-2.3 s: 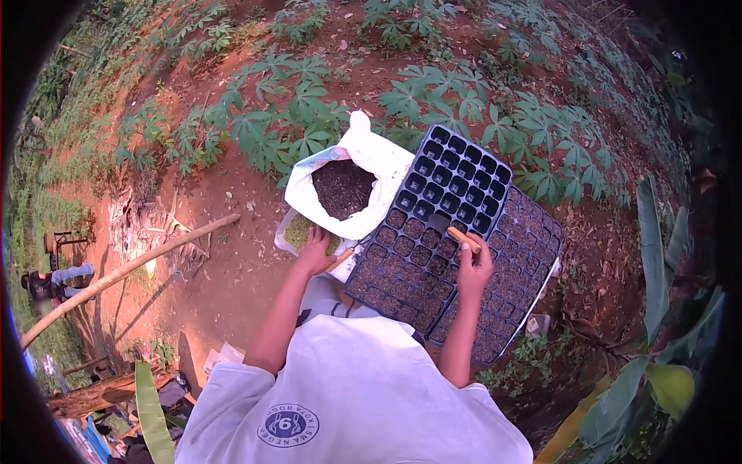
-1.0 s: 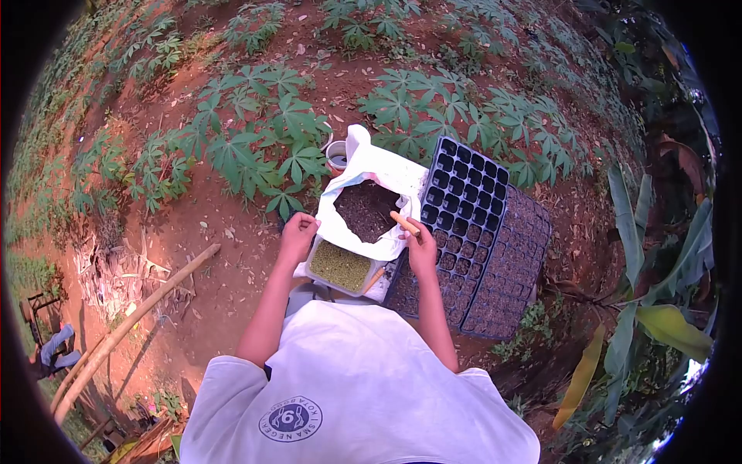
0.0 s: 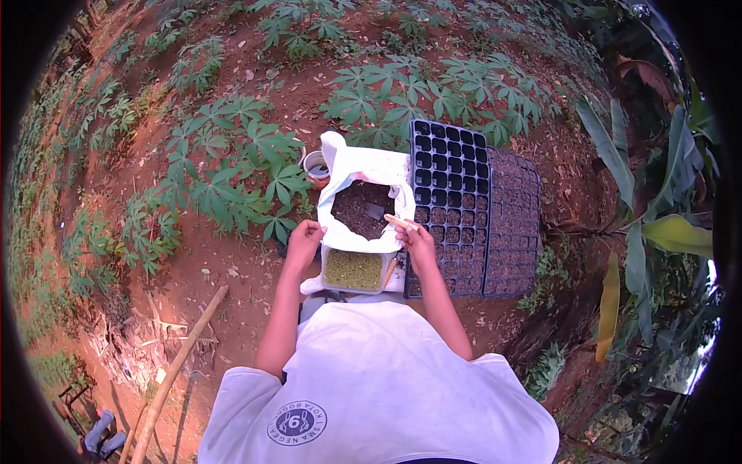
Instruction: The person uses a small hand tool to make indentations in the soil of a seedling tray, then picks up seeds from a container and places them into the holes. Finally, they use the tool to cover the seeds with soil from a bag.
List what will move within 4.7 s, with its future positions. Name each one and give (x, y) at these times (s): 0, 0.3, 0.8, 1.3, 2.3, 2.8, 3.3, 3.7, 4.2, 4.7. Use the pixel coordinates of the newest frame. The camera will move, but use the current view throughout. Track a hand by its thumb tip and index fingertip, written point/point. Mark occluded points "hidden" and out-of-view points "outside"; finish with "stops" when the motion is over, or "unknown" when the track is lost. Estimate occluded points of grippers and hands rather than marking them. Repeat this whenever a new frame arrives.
small trowel with wooden handle: (390, 218) (392, 218) (401, 219) (465, 214) (489, 210) (424, 234) (397, 202) (392, 191) (395, 203) (398, 208)
left hand: (324, 229)/(321, 229) (327, 229)/(324, 229) (328, 240)/(326, 240) (381, 272)/(363, 265) (387, 274)/(365, 261) (365, 265)/(353, 260) (332, 247)/(328, 247) (331, 236)/(328, 241) (340, 230)/(334, 234) (330, 238)/(327, 239)
right hand: (408, 227)/(404, 220) (412, 227)/(407, 220) (425, 224)/(417, 219) (487, 224)/(478, 217) (500, 220)/(497, 210) (453, 230)/(441, 224) (416, 212)/(411, 199) (407, 208)/(402, 191) (406, 225)/(405, 207) (410, 222)/(411, 211)

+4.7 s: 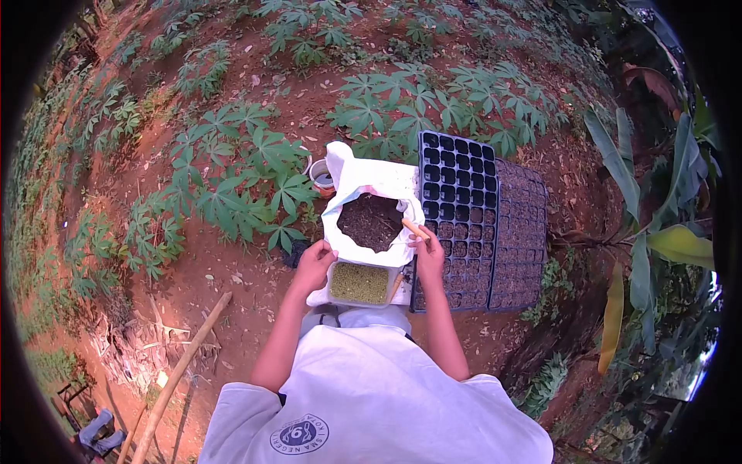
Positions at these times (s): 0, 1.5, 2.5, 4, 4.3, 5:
small trowel with wooden handle: (406, 223) (398, 232) (396, 241) (485, 223) (495, 221) (501, 226)
left hand: (337, 253)/(334, 254) (327, 259)/(327, 254) (325, 261)/(325, 256) (395, 291)/(379, 276) (402, 288)/(379, 271) (405, 288)/(377, 272)
right hand: (418, 237)/(419, 226) (421, 237)/(414, 232) (422, 239)/(414, 239) (507, 229)/(499, 225) (511, 227)/(506, 222) (509, 237)/(507, 226)

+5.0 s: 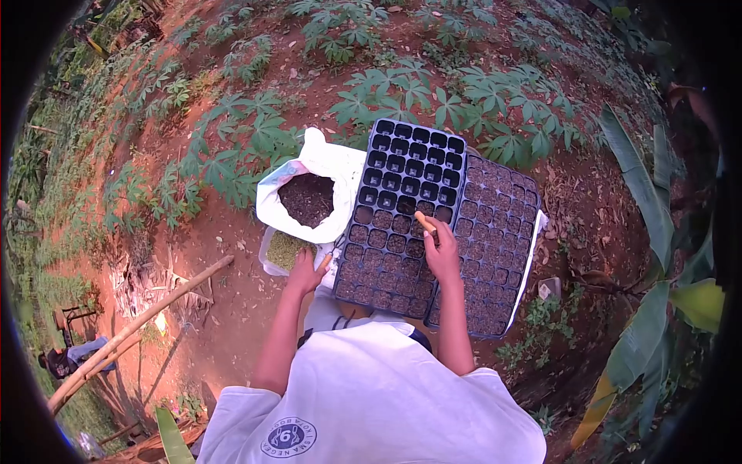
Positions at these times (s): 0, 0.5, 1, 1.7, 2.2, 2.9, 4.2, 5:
small trowel with wooden handle: (420, 217) (376, 221) (313, 205) (299, 196) (311, 206) (315, 215) (331, 216) (430, 217)
left hand: (327, 268)/(306, 246) (312, 262)/(301, 248) (268, 225)/(270, 227) (265, 213)/(263, 216) (260, 202)/(256, 207) (257, 204)/(255, 207) (271, 231)/(270, 233) (314, 265)/(298, 245)
right hand: (430, 232)/(431, 218) (402, 230)/(398, 219) (328, 215)/(329, 202) (309, 206)/(312, 195) (329, 210)/(327, 207) (334, 219)/(330, 217) (357, 222)/(350, 217) (449, 229)/(446, 221)

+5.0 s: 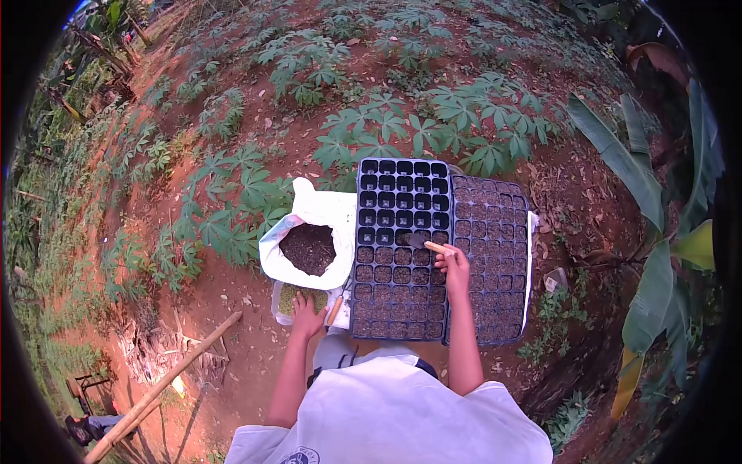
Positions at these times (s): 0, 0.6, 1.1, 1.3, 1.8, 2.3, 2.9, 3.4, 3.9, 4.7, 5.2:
small trowel with wooden handle: (429, 245) (412, 248) (397, 256) (364, 265) (318, 255) (298, 249) (297, 247) (315, 247) (318, 245) (321, 249) (327, 250)
right hand: (448, 252)/(444, 245) (425, 260)/(424, 246) (413, 268)/(411, 254) (387, 272)/(382, 260) (334, 262)/(330, 250) (307, 256)/(307, 244) (307, 252)/(308, 244) (327, 254)/(327, 248) (332, 250)/(332, 245) (342, 251)/(337, 249) (353, 251)/(345, 249)

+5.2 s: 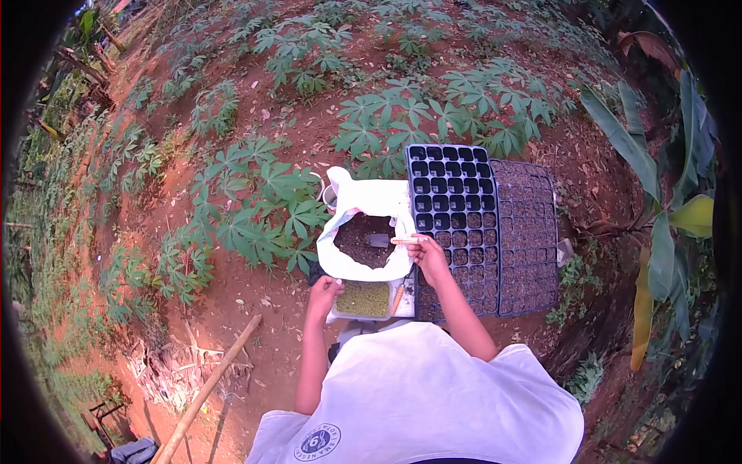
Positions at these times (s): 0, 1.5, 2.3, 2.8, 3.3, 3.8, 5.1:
small trowel with wooden handle: (394, 240) (487, 222) (443, 249) (411, 240) (372, 242) (361, 247) (378, 251)
left hand: (339, 280)/(339, 283) (396, 301)/(376, 282) (395, 303)/(376, 285) (367, 291)/(354, 283) (329, 268)/(322, 270) stops
right hand: (422, 238)/(413, 237) (497, 228)/(494, 220) (471, 244)/(462, 244) (444, 238)/(432, 237) (386, 253)/(381, 237) (373, 265)/(367, 246) (398, 255)/(391, 248)

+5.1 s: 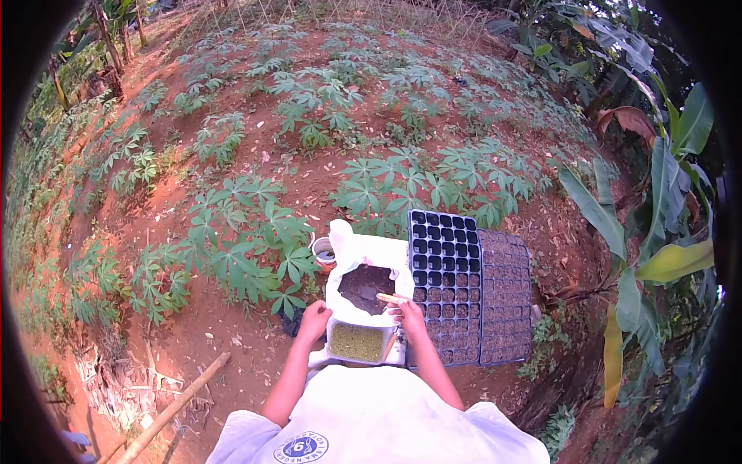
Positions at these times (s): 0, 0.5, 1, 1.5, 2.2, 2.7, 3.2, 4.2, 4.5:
small trowel with wooden handle: (381, 297) (381, 296) (382, 297) (397, 292) (470, 280) (477, 279) stops
left hand: (331, 310)/(326, 314) (332, 310)/(326, 315) (332, 312)/(325, 317) (347, 320)/(340, 322) (383, 345)/(366, 332) unknown
right hand: (400, 302)/(394, 296) (400, 300)/(393, 295) (405, 299)/(396, 296) (423, 292)/(410, 291) (491, 285)/(480, 281) stops

